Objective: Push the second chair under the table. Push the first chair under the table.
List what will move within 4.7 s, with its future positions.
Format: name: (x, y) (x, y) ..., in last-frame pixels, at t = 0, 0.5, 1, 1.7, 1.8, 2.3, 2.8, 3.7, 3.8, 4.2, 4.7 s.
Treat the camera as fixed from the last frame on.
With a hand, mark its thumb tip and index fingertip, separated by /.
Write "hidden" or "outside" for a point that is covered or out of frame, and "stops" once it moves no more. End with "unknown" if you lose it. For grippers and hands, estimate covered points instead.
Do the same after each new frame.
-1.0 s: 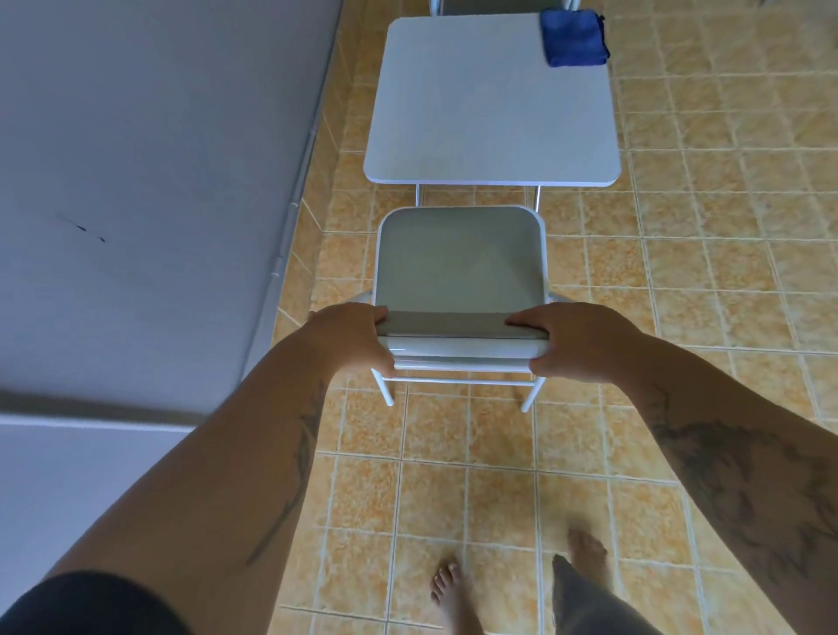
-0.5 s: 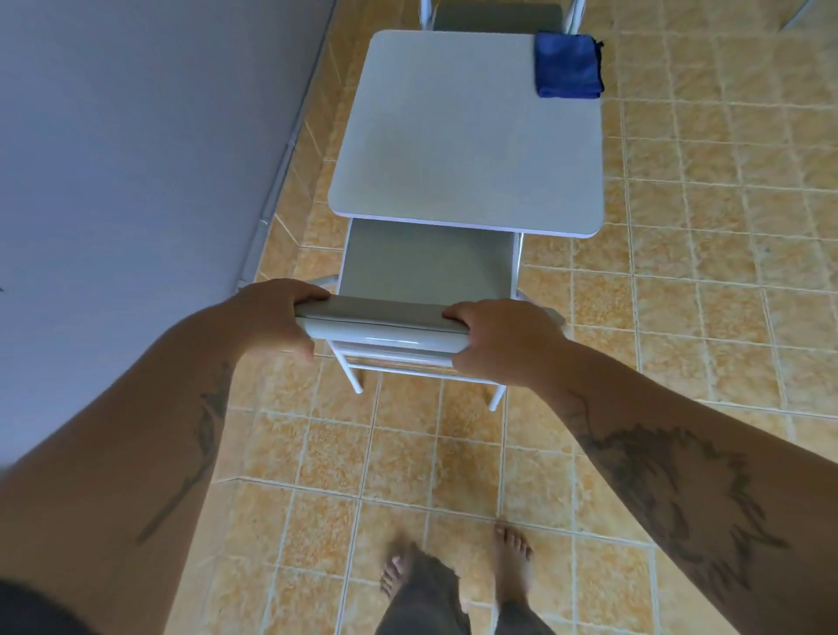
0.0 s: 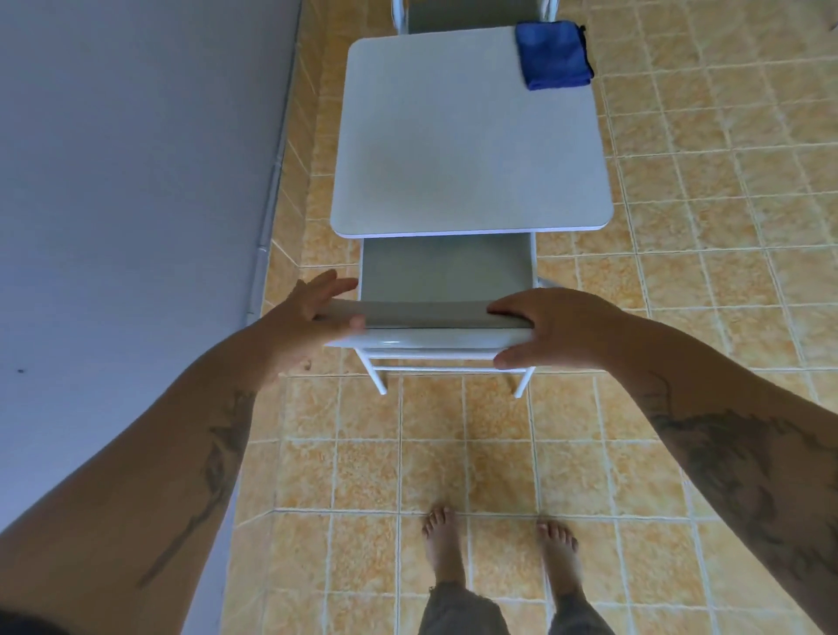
left hand: (369, 326)/(362, 280) (378, 320)/(344, 272) (328, 260)/(315, 287) (335, 293)/(341, 294) (336, 291)/(334, 294) (367, 285)/(379, 290) (397, 294)/(384, 296) (652, 43)/(603, 78) outside/(605, 34) outside outside
right hand: (493, 356)/(482, 305) (578, 324)/(538, 292) (577, 247)/(581, 247) (586, 283)/(578, 295) (572, 295)/(584, 296) (538, 280)/(543, 300) (596, 267)/(564, 245) outside outside outside outside

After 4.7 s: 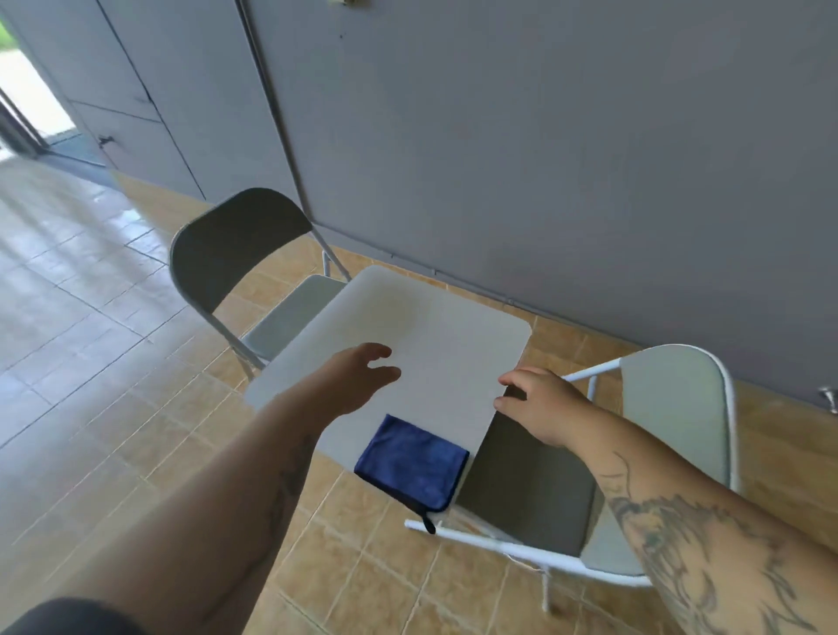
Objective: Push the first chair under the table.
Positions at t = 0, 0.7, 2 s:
white folding chair with grey seat: (602, 478) (602, 478) (557, 454)
left hand: (395, 364)/(386, 348) (550, 422)/(519, 407) (683, 501)/(642, 451)
right hand: (495, 392)/(499, 374) (623, 393)/(602, 382) (689, 394)/(650, 400)

